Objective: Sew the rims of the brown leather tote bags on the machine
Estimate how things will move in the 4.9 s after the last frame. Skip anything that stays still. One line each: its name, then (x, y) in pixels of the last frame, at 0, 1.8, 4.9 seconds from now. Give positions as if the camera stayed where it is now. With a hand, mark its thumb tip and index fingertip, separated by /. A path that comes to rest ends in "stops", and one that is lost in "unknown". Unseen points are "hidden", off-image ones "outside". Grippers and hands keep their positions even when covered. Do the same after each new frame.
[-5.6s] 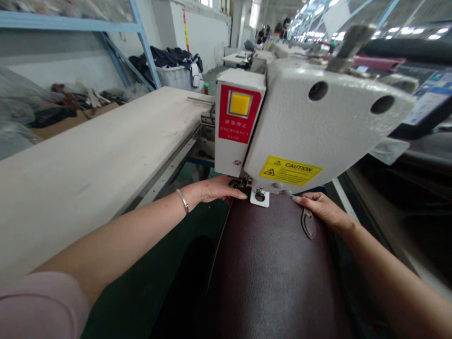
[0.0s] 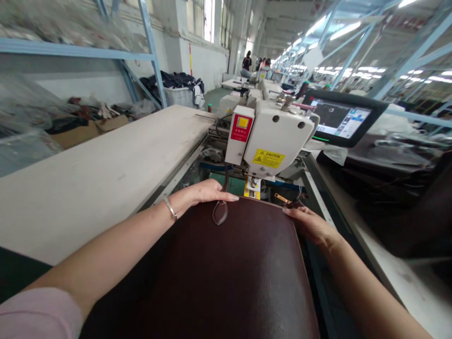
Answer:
brown leather tote bag: (230, 273) (227, 226) (214, 245)
left hand: (239, 200)/(220, 203) (235, 170)/(233, 171) (229, 181)/(211, 189)
right hand: (284, 211)/(283, 215) (263, 189)/(262, 182) (262, 203)/(264, 193)

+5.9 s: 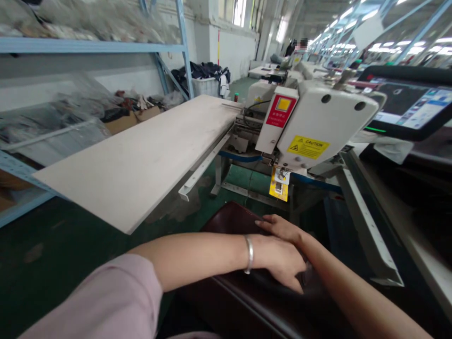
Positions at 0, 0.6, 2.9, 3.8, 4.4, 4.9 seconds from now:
brown leather tote bag: (247, 287) (292, 257) (285, 231) (285, 228) (289, 229) (283, 229)
right hand: (253, 223)/(258, 228) (307, 204)/(322, 218) (301, 179)/(308, 189) (298, 181)/(297, 185) (302, 183)/(307, 190) unknown

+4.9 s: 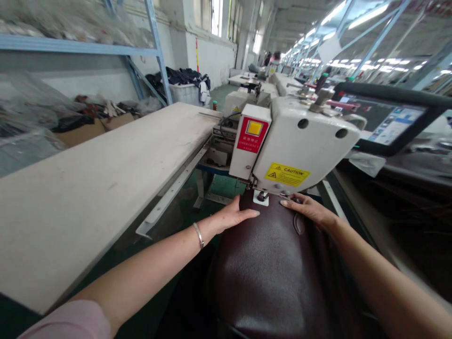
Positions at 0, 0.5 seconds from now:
brown leather tote bag: (268, 268) (272, 282)
left hand: (262, 213)/(258, 198) (255, 235)/(251, 230)

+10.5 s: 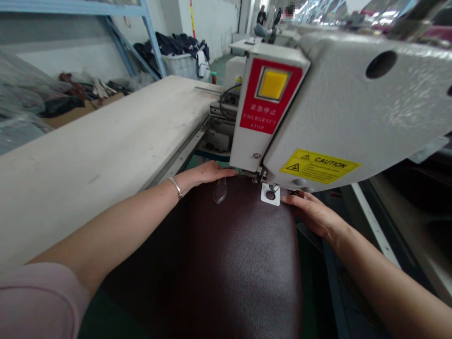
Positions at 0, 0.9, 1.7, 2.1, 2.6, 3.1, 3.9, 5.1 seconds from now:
brown leather tote bag: (222, 264) (226, 261) (221, 260) (218, 275) (238, 332) outside (285, 280) (282, 270)
right hand: (281, 198)/(278, 184) (286, 197)/(282, 185) (279, 194)/(277, 182) (283, 207)/(282, 193) (285, 269)/(287, 245) (253, 257)/(257, 253) (303, 202)/(316, 211) (304, 194)/(312, 204)

